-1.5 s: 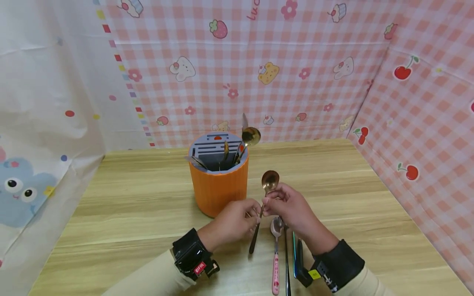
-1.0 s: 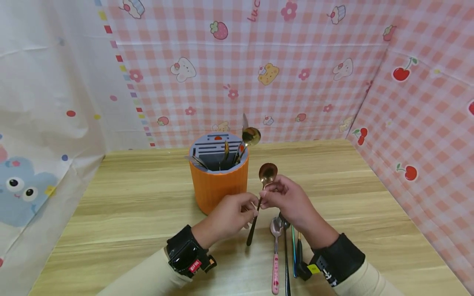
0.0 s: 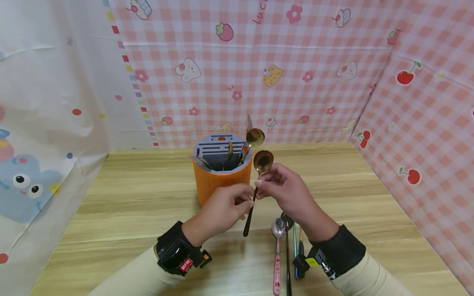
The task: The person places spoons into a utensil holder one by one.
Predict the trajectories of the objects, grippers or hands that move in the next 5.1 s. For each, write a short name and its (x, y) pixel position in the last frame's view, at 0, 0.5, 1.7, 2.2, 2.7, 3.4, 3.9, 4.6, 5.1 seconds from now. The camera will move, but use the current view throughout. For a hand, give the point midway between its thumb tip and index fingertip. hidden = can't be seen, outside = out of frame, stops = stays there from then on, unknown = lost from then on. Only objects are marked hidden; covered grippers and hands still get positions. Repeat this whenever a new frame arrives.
copper round-bowled spoon: (255, 194) (248, 183) (222, 133) (220, 141) (219, 157) (226, 163) stops
left hand: (253, 198) (245, 189) (219, 148) (218, 149) unknown
right hand: (256, 178) (248, 167) (220, 123) (217, 132) (218, 150) (231, 157) (239, 170) (251, 189) (261, 207)

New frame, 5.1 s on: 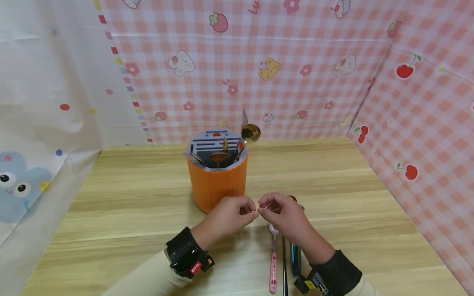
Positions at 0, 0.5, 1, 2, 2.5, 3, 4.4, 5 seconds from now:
silver spoon with pink handle: (274, 255) (274, 255) (274, 255) (275, 254) (274, 253) (274, 254) (263, 239) (264, 223)
left hand: (254, 211) (261, 223) (266, 230) (269, 236) (267, 237) (270, 245) (263, 238) (263, 221)
right hand: (257, 205) (263, 216) (267, 224) (268, 229) (267, 226) (269, 226) (267, 220) (265, 201)

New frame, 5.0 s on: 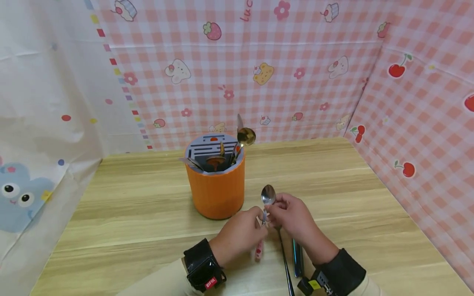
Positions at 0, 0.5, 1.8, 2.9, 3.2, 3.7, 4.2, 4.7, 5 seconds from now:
silver spoon with pink handle: (263, 224) (258, 207) (232, 148) (197, 158) (189, 160) stops
left hand: (262, 223) (258, 206) (230, 147) (235, 159) (242, 166) (252, 181) (260, 199) (266, 216) (269, 222)
right hand: (264, 203) (257, 186) (228, 131) (241, 147) (242, 155) (250, 173) (258, 193) (265, 210) (269, 219)

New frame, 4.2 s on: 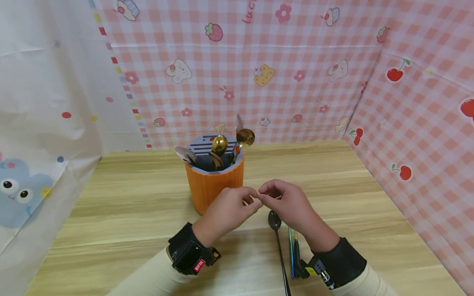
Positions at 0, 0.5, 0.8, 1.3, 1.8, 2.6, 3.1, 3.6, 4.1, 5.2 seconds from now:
long black spoon: (281, 252) (281, 252) (281, 252) (281, 252) (282, 253) (278, 253) (269, 252) (267, 246) (267, 241) (264, 225)
left hand: (259, 199) (264, 216) (267, 222) (272, 233) (273, 236) (270, 248) (268, 249) (267, 245) (266, 241) (263, 226)
right hand: (257, 193) (263, 211) (267, 219) (271, 228) (272, 230) (272, 228) (270, 224) (270, 219) (267, 217) (264, 200)

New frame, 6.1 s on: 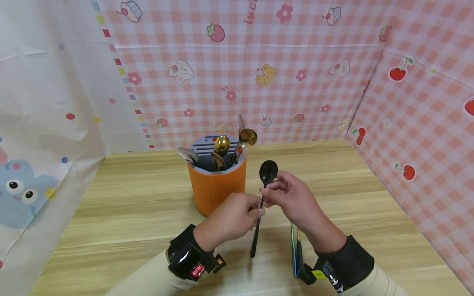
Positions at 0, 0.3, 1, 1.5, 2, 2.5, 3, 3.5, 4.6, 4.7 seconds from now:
long black spoon: (261, 209) (257, 202) (238, 184) (218, 166) (203, 140) (201, 128) (204, 141) (207, 154) (204, 160) (204, 160)
left hand: (261, 212) (256, 208) (237, 192) (217, 177) (202, 154) (200, 139) (204, 145) (203, 150) (220, 160) (225, 164)
right hand: (261, 186) (257, 178) (237, 159) (215, 140) (198, 116) (194, 105) (196, 119) (201, 136) (215, 138) (219, 139)

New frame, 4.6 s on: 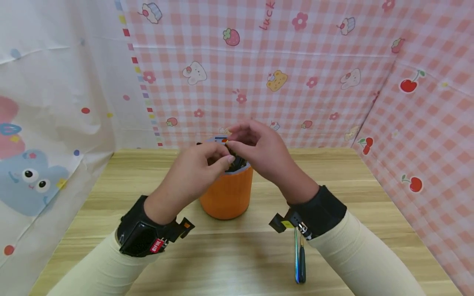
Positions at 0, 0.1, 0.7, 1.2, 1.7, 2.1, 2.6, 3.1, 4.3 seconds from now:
left hand: (232, 161) (237, 165) (259, 178) (272, 202) (283, 221) (287, 229) (291, 234) (291, 240) (293, 243)
right hand: (228, 139) (233, 141) (255, 163) (271, 190) (284, 213) (291, 223) (294, 226) (296, 226) (289, 218)

